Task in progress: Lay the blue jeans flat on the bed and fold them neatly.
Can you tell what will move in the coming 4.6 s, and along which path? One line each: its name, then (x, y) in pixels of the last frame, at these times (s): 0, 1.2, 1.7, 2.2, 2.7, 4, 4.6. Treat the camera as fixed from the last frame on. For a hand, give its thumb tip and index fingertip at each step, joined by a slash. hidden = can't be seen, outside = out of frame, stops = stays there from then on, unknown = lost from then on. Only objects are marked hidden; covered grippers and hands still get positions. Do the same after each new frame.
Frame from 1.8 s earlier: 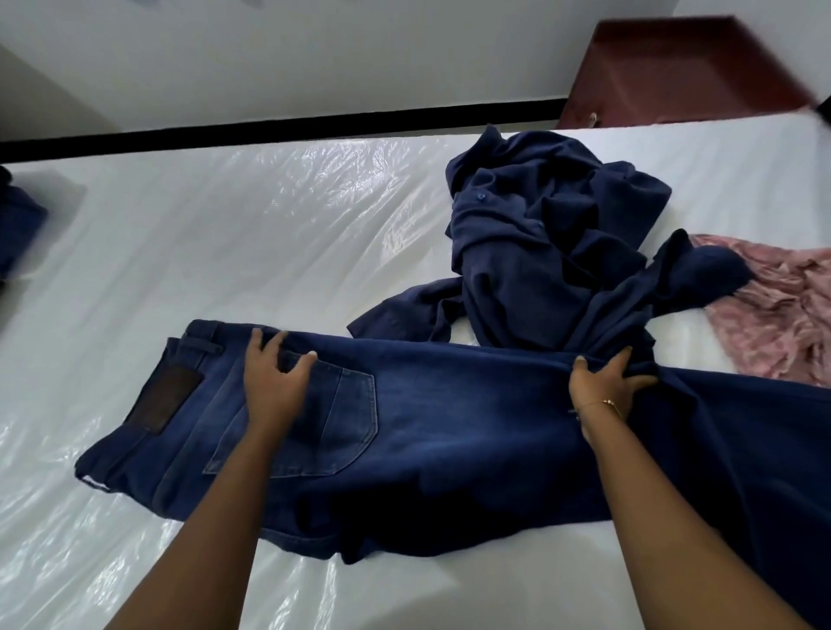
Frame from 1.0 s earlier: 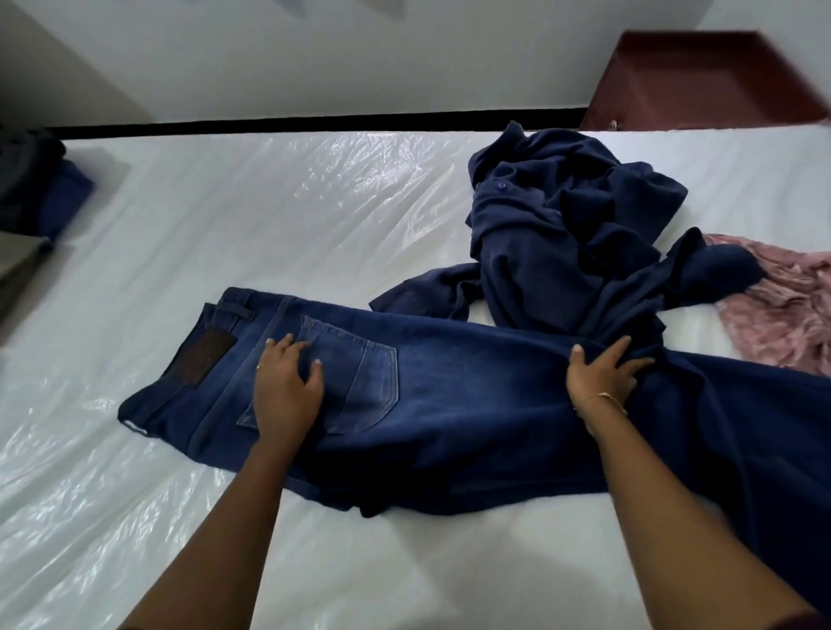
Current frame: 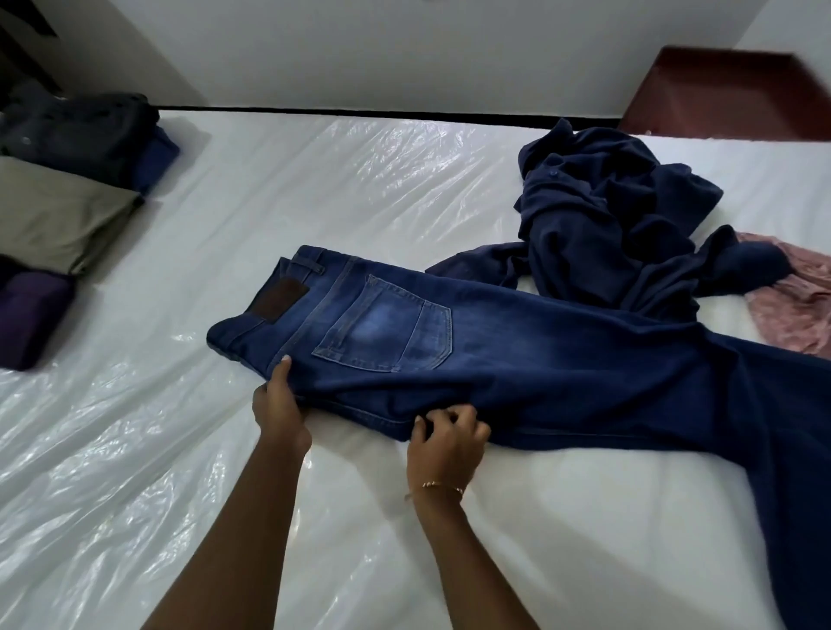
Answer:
blue jeans: (519, 370) (371, 418) (284, 462) (269, 459) (283, 455) (474, 426) (475, 406)
left hand: (291, 353)/(285, 363) (79, 413)/(83, 412) outside outside (278, 496)/(283, 455) (672, 400)/(647, 404) (667, 367)/(636, 363)
right hand: (418, 422)/(424, 421) (313, 523)/(291, 539) (251, 562)/(255, 567) (252, 559)/(267, 560) (386, 567)/(398, 551) (781, 362)/(771, 393) (742, 400)/(747, 415)

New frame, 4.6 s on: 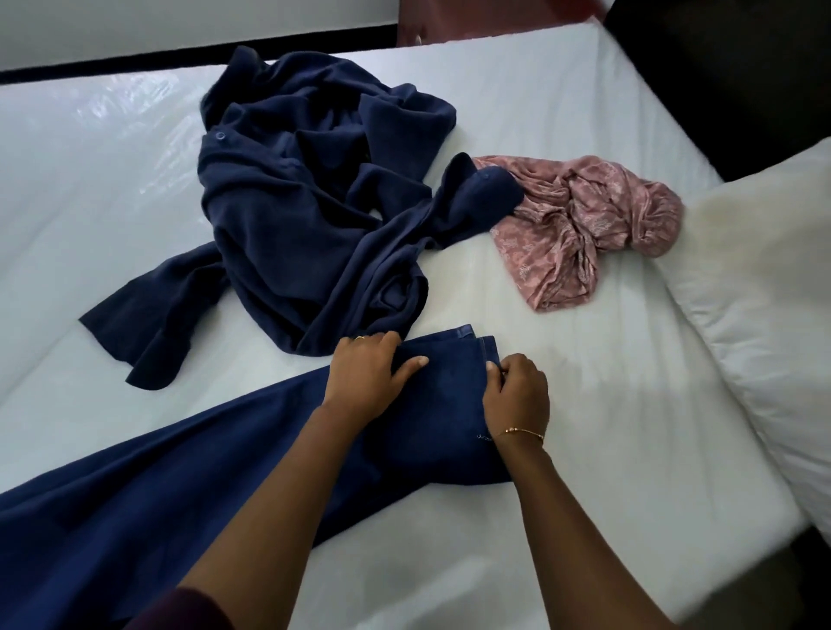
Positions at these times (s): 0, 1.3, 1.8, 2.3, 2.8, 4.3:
blue jeans: (169, 500) (166, 588) outside outside (70, 628) outside
left hand: (413, 349)/(388, 351) (483, 505)/(471, 503) (401, 575)/(357, 482) (183, 566)/(194, 539) outside outside
right hand: (494, 358)/(503, 370) (569, 449)/(588, 457) (524, 466)/(600, 468) (351, 542)/(339, 493) (60, 558)/(107, 481) outside

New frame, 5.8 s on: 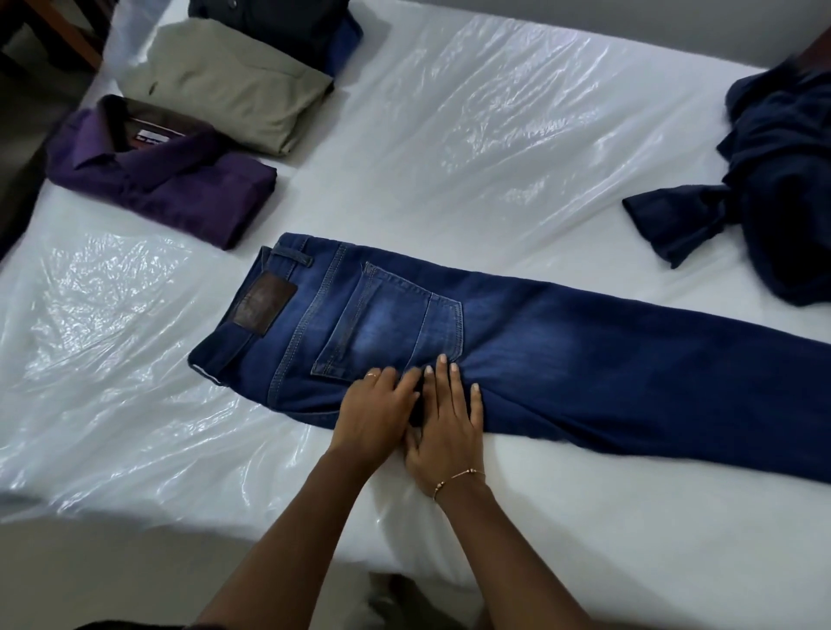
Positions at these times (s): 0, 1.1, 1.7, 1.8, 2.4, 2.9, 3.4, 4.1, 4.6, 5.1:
blue jeans: (532, 364) (602, 375) (739, 399) (721, 394) (583, 374) (605, 375) (481, 351) (452, 333) (447, 344) (445, 332)
left hand: (413, 396)/(409, 371) (745, 499)/(773, 451) outside outside (758, 388)/(745, 348) (782, 418)/(748, 358) (614, 343)/(605, 338) (575, 374)/(519, 364) (460, 381)/(451, 383) (466, 381)/(463, 368)
right hand: (409, 416)/(433, 372) outside outside outside (802, 426)/(794, 393) outside (667, 382)/(683, 323) (588, 363)/(609, 329) (533, 399)/(568, 349) (538, 384)/(535, 364)

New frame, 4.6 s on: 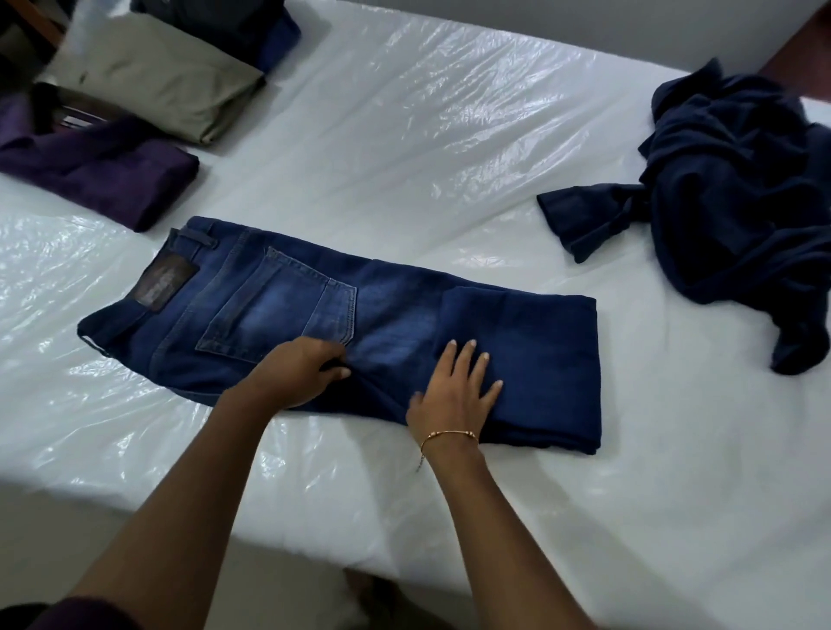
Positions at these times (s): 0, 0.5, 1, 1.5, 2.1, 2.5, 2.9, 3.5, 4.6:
blue jeans: (357, 331) (358, 320) (363, 327) (339, 317) (283, 313) (283, 318) (287, 320) (208, 300) (211, 305)
left hand: (347, 363)/(341, 365) (358, 365)/(354, 352) (461, 359)/(401, 336) (430, 378)/(386, 342) (285, 317)/(291, 311) (329, 312)/(327, 281) (355, 335)/(336, 273) (167, 270)/(193, 273) (175, 256)/(151, 272)
right hand: (419, 384)/(457, 336) (413, 367)/(432, 351) (543, 375)/(576, 357) (486, 322)/(498, 271) (313, 295)/(346, 280) (347, 321)/(373, 287) (396, 318)/(439, 319) (130, 223)/(211, 184) (185, 268)/(215, 240)

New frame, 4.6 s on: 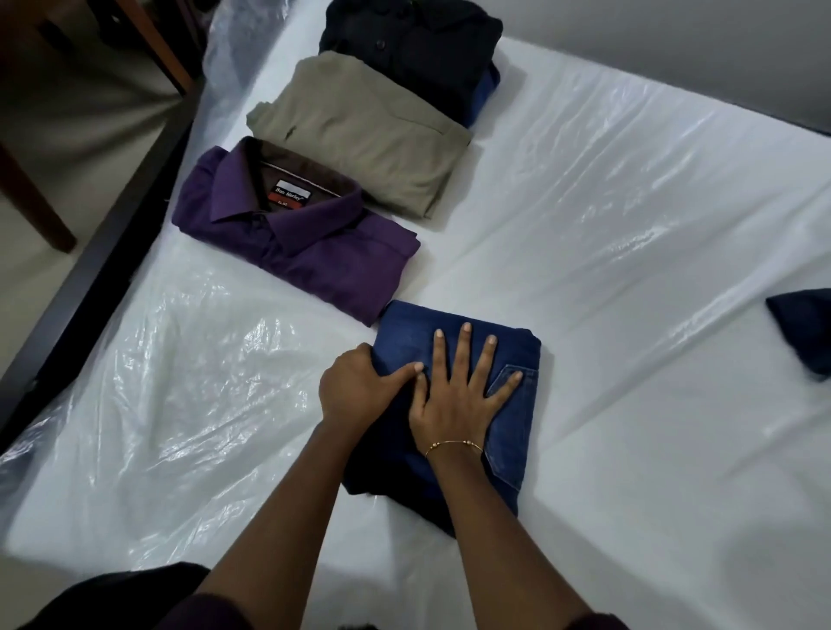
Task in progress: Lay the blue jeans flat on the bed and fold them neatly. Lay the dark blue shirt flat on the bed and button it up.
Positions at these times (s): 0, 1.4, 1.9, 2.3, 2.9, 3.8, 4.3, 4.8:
blue jeans: (441, 409) (437, 307) (371, 161) (361, 142) (359, 153) (330, 101) stops
left hand: (416, 359)/(380, 371) (419, 384)/(424, 369) (281, 78)/(289, 68) (274, 77)/(305, 86) (295, 131)/(282, 152) unknown
right hand: (424, 372)/(444, 334) (572, 408)/(606, 421) (400, 138)/(447, 119) (395, 129)/(431, 113) (390, 141)/(427, 133) unknown

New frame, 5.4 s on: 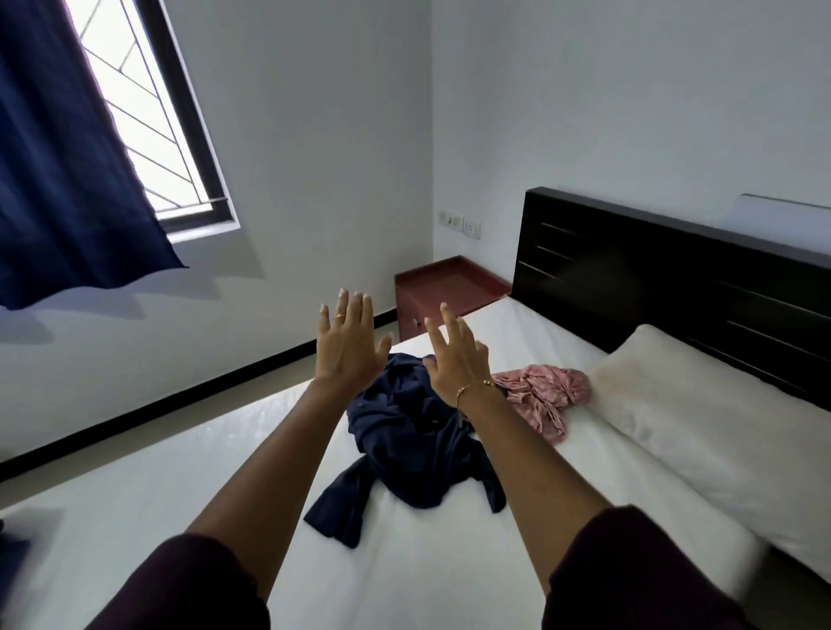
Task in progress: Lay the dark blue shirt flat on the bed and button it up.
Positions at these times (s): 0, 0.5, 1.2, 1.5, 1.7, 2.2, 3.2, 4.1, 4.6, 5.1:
dark blue shirt: (409, 435) (411, 400) (406, 406) (371, 404) (355, 449) outside outside outside outside outside
left hand: (390, 329)/(364, 289) (390, 397)/(373, 379) (369, 405)/(376, 409) (343, 359)/(343, 329) (309, 341)/(327, 300) outside outside outside/(16, 605) outside unknown
right hand: (429, 356)/(430, 314) (415, 418)/(417, 408) (371, 432)/(377, 429) (395, 348)/(370, 368) (393, 343)/(351, 354) unknown

